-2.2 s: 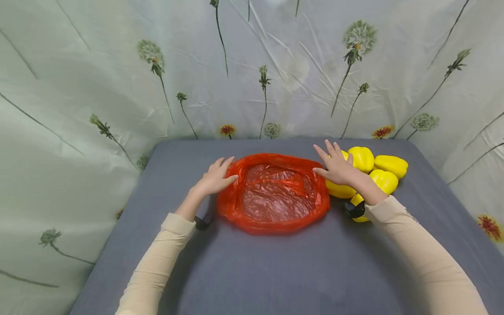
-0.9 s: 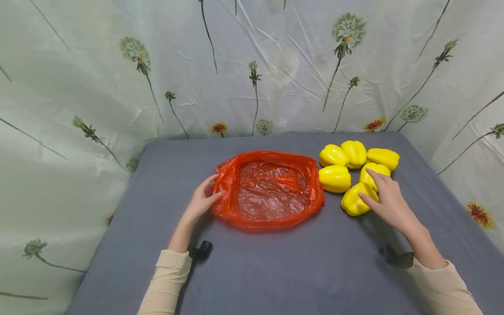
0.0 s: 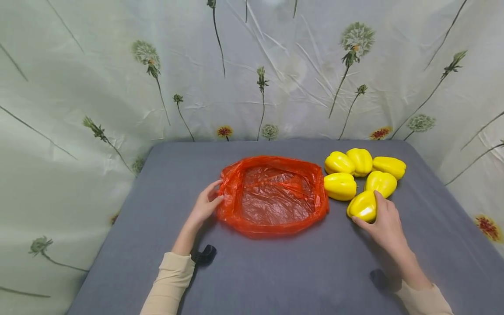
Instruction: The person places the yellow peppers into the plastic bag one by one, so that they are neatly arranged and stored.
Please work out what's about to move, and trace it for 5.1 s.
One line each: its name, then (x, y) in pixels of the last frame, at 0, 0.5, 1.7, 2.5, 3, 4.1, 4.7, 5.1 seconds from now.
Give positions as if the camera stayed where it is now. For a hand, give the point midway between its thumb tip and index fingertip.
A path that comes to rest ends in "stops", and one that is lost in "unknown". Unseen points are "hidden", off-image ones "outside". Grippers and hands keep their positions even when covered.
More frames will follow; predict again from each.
yellow bell pepper: (363, 207) (365, 208) (318, 187) (286, 176) (267, 175) (257, 172) stops
right hand: (367, 206) (368, 208) (318, 187) (282, 176) (264, 174) (256, 173) (288, 181) (319, 171)

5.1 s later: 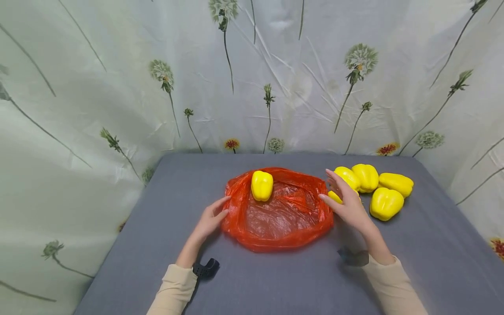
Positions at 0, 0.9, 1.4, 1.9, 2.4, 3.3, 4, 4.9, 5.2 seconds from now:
yellow bell pepper: (342, 200) (342, 200) (344, 202) (341, 203) (341, 198) (326, 186) (300, 191) (287, 190) (286, 190)
right hand: (321, 184) (356, 187) (349, 194) (340, 194) (343, 191) (328, 180) (300, 183) (286, 180) (286, 182)

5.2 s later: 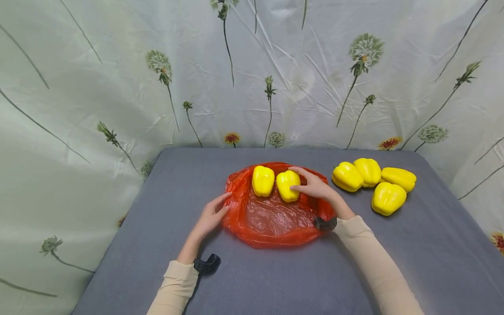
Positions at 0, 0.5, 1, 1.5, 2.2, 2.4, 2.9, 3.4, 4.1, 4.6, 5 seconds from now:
right hand: (288, 178) (286, 175) (289, 175) (303, 176) (329, 168) (339, 163) (350, 158) (348, 164) (339, 172) (340, 178) (341, 177)

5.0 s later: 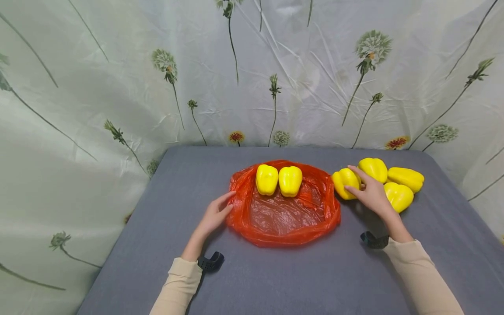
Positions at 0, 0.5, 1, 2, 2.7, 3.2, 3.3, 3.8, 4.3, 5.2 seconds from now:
yellow bell pepper: (346, 184) (347, 178) (345, 177) (314, 192) (314, 189) (314, 185) stops
right hand: (346, 177) (352, 171) (349, 172) (319, 185) (318, 181) (317, 177) (316, 177) (314, 184) (314, 184) (321, 186)

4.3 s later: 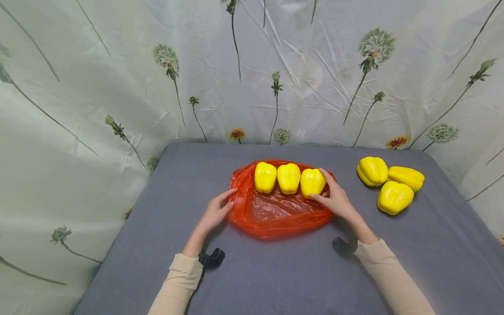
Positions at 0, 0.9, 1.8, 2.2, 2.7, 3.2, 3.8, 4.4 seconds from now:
right hand: (315, 183) (322, 184) (370, 184) (388, 186) (407, 189) (406, 195) (399, 194) (392, 192)

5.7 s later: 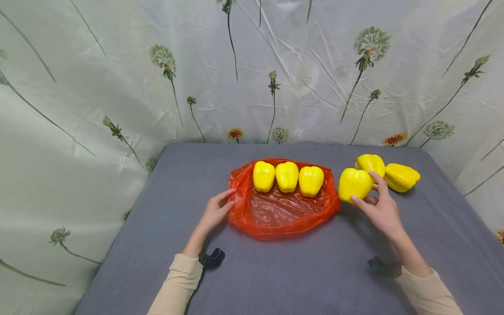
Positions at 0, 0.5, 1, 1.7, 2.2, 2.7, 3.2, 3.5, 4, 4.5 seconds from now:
yellow bell pepper: (355, 185) (327, 189) (304, 196) (275, 206) (269, 205) (264, 206) stops
right hand: (361, 185) (330, 188) (306, 195) (276, 202) (269, 202) (268, 203) (291, 184) (293, 173) (288, 176) (286, 179)

